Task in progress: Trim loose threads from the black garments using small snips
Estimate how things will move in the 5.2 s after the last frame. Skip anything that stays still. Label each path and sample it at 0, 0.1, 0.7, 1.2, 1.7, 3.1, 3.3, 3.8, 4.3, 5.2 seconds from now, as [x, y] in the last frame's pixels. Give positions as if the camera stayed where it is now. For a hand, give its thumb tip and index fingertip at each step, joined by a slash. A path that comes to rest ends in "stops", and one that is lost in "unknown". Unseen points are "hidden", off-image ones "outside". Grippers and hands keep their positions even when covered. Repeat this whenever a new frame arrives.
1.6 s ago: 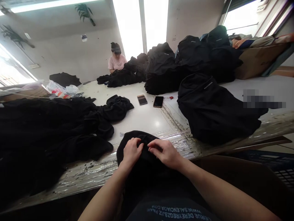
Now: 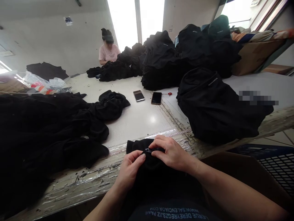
black garment with white label: [147, 163] [147, 162] [147, 162] [148, 159] [147, 145] [147, 146] [146, 145] [145, 145] [145, 145] [137, 147]
small red and black thread snips: [154, 150] [154, 150] [155, 151] [163, 146] [182, 128] [162, 150] [164, 149] [154, 162] [157, 166] [153, 152]
left hand: [146, 155]/[148, 159] [147, 155]/[148, 159] [147, 155]/[149, 159] [145, 156]/[146, 161] [119, 129]/[116, 122] [150, 146]/[150, 149] [148, 145]/[148, 149] [150, 148]/[150, 150] [146, 146]/[148, 148] [146, 159]/[143, 153]
right hand: [153, 152]/[150, 151] [153, 152]/[150, 151] [154, 153]/[151, 152] [159, 155]/[154, 149] [174, 128]/[172, 125] [162, 154]/[159, 148] [162, 152]/[159, 145] [152, 162]/[152, 161] [150, 156]/[152, 160] [154, 153]/[149, 153]

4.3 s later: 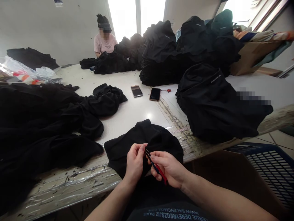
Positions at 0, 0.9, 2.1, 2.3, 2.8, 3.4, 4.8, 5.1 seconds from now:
black garment with white label: [142, 143] [135, 146] [135, 143] [134, 143] [135, 144] [137, 144] [142, 146] [140, 143]
small red and black thread snips: [156, 166] [151, 152] [150, 148] [151, 145] [150, 149] [150, 148] [174, 127] [175, 149]
left hand: [144, 145]/[146, 146] [143, 158]/[141, 153] [142, 151]/[141, 146] [141, 150]/[141, 146] [141, 151]/[141, 147] [141, 151]/[140, 147] [158, 127]/[156, 134] [170, 138]/[166, 135]
right hand: [149, 156]/[150, 160] [153, 152]/[148, 152] [153, 149]/[148, 148] [154, 144]/[150, 145] [152, 150]/[148, 150] [153, 146]/[151, 147] [169, 129]/[166, 121] [173, 153]/[170, 146]

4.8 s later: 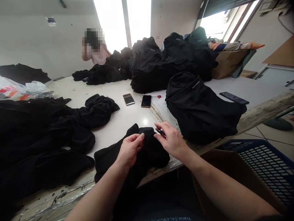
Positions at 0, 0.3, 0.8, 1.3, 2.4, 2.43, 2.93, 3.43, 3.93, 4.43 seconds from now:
black garment with white label: [131, 155] [129, 153] [131, 157] [131, 157] [129, 159] [129, 159] [136, 160] [133, 132] [128, 142] [129, 142]
small red and black thread snips: [161, 133] [163, 155] [167, 157] [167, 158] [173, 152] [172, 152] [160, 150] [171, 109] [141, 161] [137, 165]
left hand: [146, 134]/[144, 141] [157, 144]/[155, 141] [162, 151]/[161, 146] [161, 152]/[160, 147] [160, 151]/[158, 146] [161, 153]/[159, 147] [88, 176]/[95, 186] [89, 136]/[90, 136] [127, 163]/[129, 162] [130, 168]/[132, 165]
right hand: [156, 135]/[153, 127] [162, 159]/[159, 152] [165, 159]/[161, 153] [165, 159]/[160, 155] [167, 154]/[166, 142] [166, 155]/[164, 142] [154, 153]/[151, 142] [161, 113]/[166, 100] [138, 165]/[135, 162] [135, 167]/[131, 166]

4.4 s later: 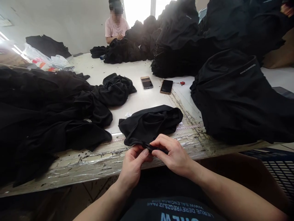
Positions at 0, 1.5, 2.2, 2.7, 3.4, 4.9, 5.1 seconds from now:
small red and black thread snips: [156, 149] [156, 159] [147, 153] [146, 152] [159, 146] [148, 154] [148, 155]
left hand: [149, 150]/[150, 147] [133, 148]/[137, 150] [143, 154]/[145, 152] [143, 155]/[145, 152] [134, 148]/[135, 147] [143, 154]/[144, 149] [142, 155]/[144, 150]
right hand: [154, 150]/[150, 148] [153, 164]/[150, 156] [147, 154]/[145, 154] [148, 153]/[145, 153] [153, 147]/[151, 146] [148, 158]/[145, 156] [148, 157]/[146, 156]

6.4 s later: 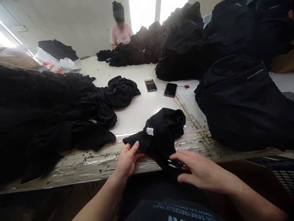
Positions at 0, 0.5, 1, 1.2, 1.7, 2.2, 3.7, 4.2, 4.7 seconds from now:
black garment with white label: [158, 136] [159, 131] [160, 130] [162, 133] [164, 135] [163, 135] [165, 145] [140, 91] [157, 95]
small red and black thread snips: [179, 165] [158, 153] [162, 148] [165, 146] [172, 145] [181, 139] hidden [201, 90] [217, 93]
left hand: [140, 141]/[141, 141] [145, 148]/[148, 151] [147, 150]/[151, 153] [141, 147]/[141, 141] [158, 151]/[158, 159] [157, 151]/[157, 158] [155, 167]/[156, 167] [89, 101]/[91, 99] unknown
right hand: [182, 173]/[173, 163] [156, 155]/[151, 151] [156, 153]/[152, 146] [158, 152]/[157, 152] [164, 147]/[164, 147] [170, 139]/[171, 144] [162, 109]/[162, 103] [187, 90]/[190, 89] [201, 92]/[202, 93]

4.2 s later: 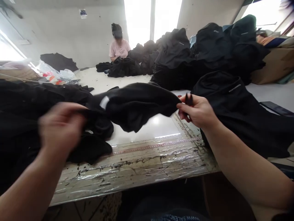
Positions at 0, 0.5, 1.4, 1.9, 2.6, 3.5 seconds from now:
black garment with white label: [136, 106] [152, 107] [151, 132] stops
small red and black thread snips: [189, 104] [204, 106] [159, 168] [160, 174] [155, 163] [150, 161]
right hand: [178, 104]/[180, 103] [190, 105]/[191, 105] [157, 166]/[157, 167] [156, 169]/[154, 170] [153, 169]/[151, 159] [149, 162]/[146, 161]

